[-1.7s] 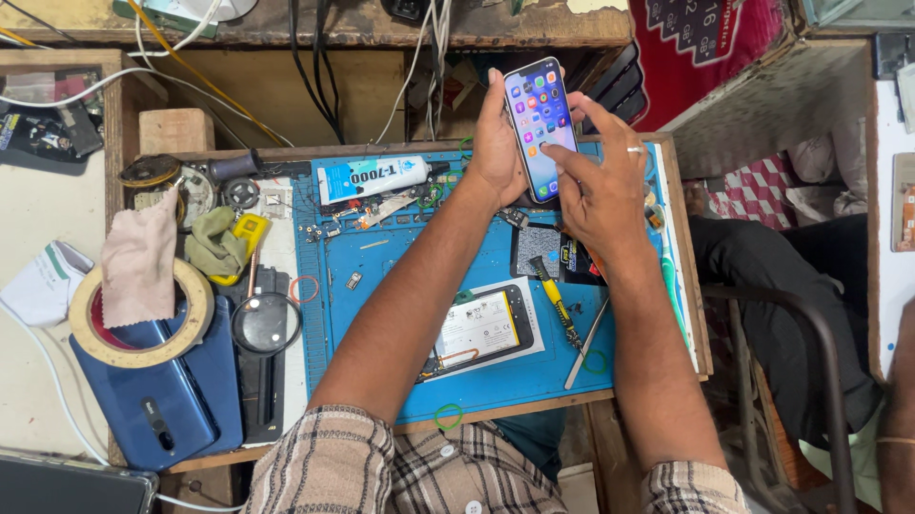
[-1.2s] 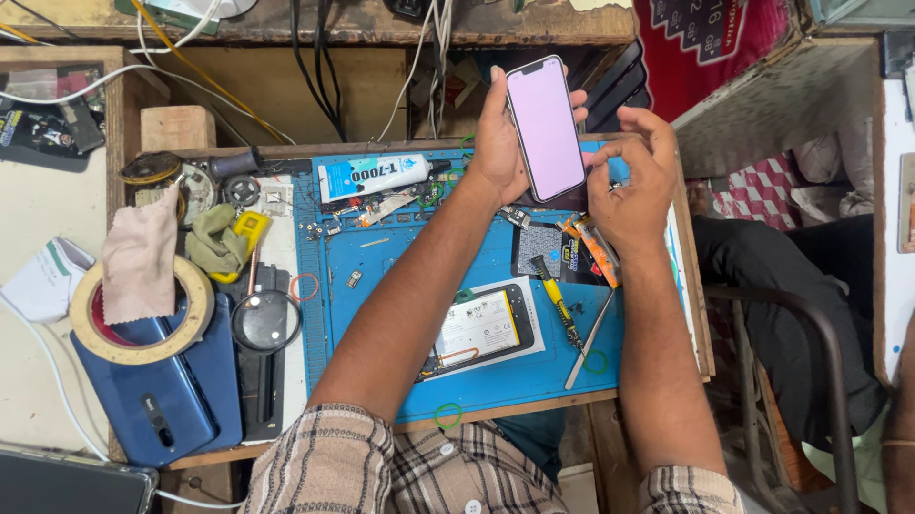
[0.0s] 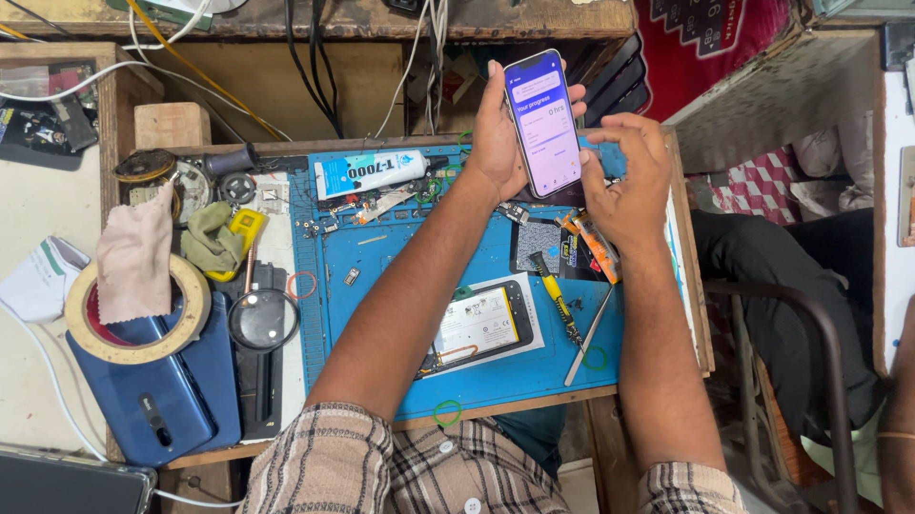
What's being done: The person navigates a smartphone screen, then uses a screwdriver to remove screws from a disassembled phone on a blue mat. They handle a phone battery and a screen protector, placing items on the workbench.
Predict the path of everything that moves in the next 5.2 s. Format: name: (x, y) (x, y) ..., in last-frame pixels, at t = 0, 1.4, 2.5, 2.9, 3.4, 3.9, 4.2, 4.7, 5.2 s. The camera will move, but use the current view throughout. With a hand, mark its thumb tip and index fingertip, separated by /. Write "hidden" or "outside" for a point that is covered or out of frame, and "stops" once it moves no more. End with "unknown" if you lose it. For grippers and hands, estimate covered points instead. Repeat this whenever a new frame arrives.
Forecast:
right hand: (589, 155)/(595, 144) (575, 170)/(575, 118) (601, 151)/(597, 126) (599, 164)/(576, 130) (598, 167)/(568, 145) (555, 169)/(564, 137) (534, 193)/(564, 107) (539, 204)/(535, 115) (573, 162)/(596, 118)

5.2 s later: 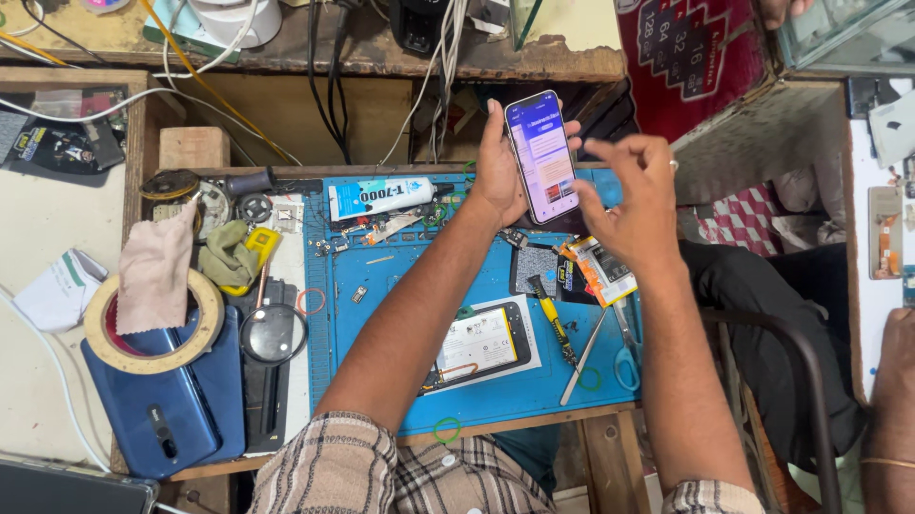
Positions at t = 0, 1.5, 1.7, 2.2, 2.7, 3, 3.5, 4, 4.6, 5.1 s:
right hand: (573, 187)/(594, 148) (569, 191)/(553, 165) (569, 191)/(555, 162) (581, 183)/(557, 156) (591, 212)/(573, 180) (584, 192)/(560, 168) (595, 214)/(574, 190) (591, 207)/(578, 187) (588, 196)/(587, 174) (584, 205)/(587, 175)

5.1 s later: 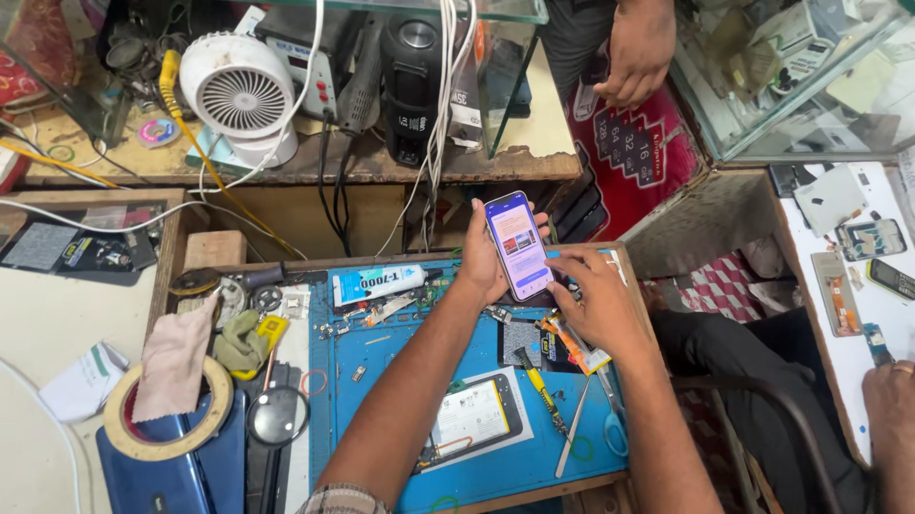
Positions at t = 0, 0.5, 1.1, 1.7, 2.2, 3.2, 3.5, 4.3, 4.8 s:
right hand: (550, 285)/(549, 260) (564, 286)/(549, 262) (542, 277)/(525, 250) (551, 284)/(533, 273) (565, 286)/(545, 263) (559, 291)/(545, 273) (558, 286)/(546, 268) (551, 286)/(536, 271) (553, 294)/(537, 279)

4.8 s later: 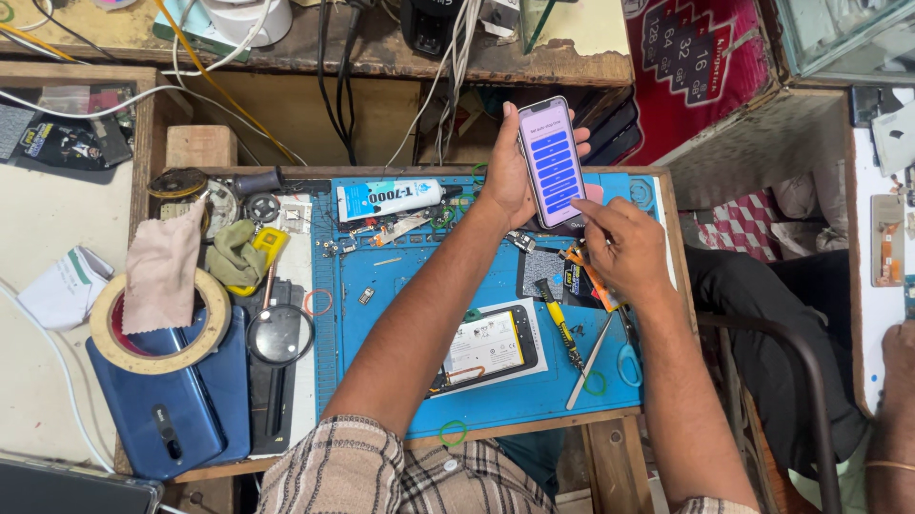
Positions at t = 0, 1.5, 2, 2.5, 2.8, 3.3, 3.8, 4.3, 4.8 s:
silver-edged smartphone with lit screen: (552, 161) (552, 160) (551, 160) (552, 160) (559, 150) (607, 157) (602, 133) (663, 59) outside
left hand: (503, 102)/(571, 110) (506, 102)/(571, 109) (506, 107)/(570, 113) (503, 100)/(576, 107) (506, 98)/(576, 97) (561, 94)/(610, 85) (559, 199)/(548, 61) (366, 275)/(363, 204) (294, 276)/(286, 206)
right hand: (591, 218)/(576, 199) (595, 222)/(580, 201) (614, 213)/(602, 198) (566, 228)/(606, 165) (546, 216)/(615, 139) (596, 218)/(638, 140) (604, 196)/(628, 119) (654, 124)/(690, 49) (715, 21)/outside

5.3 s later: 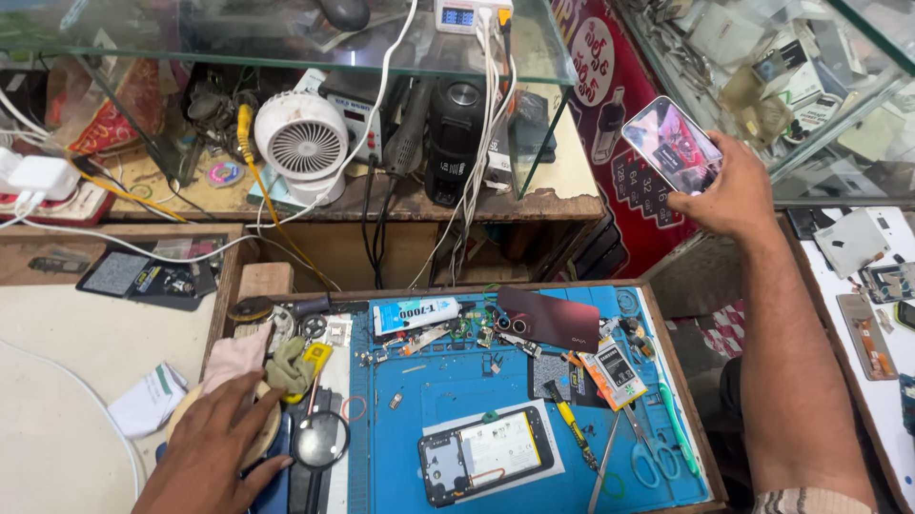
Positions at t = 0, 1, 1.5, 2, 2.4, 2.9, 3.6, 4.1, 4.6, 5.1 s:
silver-edged smartphone with lit screen: (673, 147) hidden hidden hidden (636, 128) (625, 143) (638, 146) (665, 138) (662, 115) (665, 118)
left hand: (287, 459)/(279, 386) (295, 475)/(286, 412) (249, 498)/(181, 423) (254, 470)/(180, 399) (265, 453)/(208, 376) (266, 439)/(210, 364) (270, 437)/(207, 359) (267, 436)/(195, 358) (271, 441)/(180, 367) (274, 448)/(187, 367)

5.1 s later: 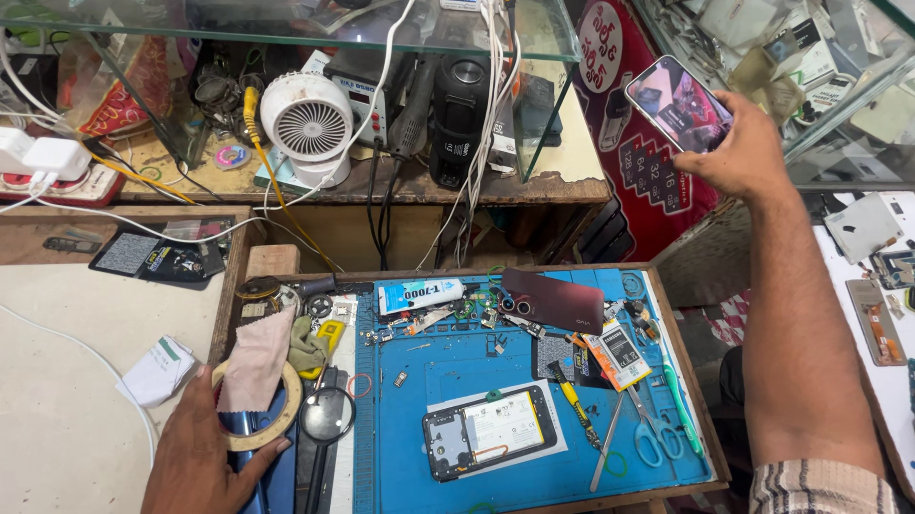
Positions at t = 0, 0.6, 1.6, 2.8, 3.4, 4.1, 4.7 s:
silver-edged smartphone with lit screen: (679, 107) (720, 108) hidden hidden hidden hidden hidden
yellow and black screwdriver: (573, 398) (573, 398) (573, 398) (492, 375) (455, 358) (448, 356) (454, 365)
left hand: (283, 442)/(197, 362) (290, 449)/(206, 369) outside/(342, 404) (444, 512)/(431, 424) (451, 473)/(430, 407) (431, 463)/(400, 416) (451, 461)/(423, 392)
right hand: (681, 163)/(711, 100) (708, 148)/(737, 88) (577, 409)/(593, 387) (507, 391)/(534, 359) (470, 372)/(495, 342) (466, 369)/(488, 346) (469, 379)/(497, 354)

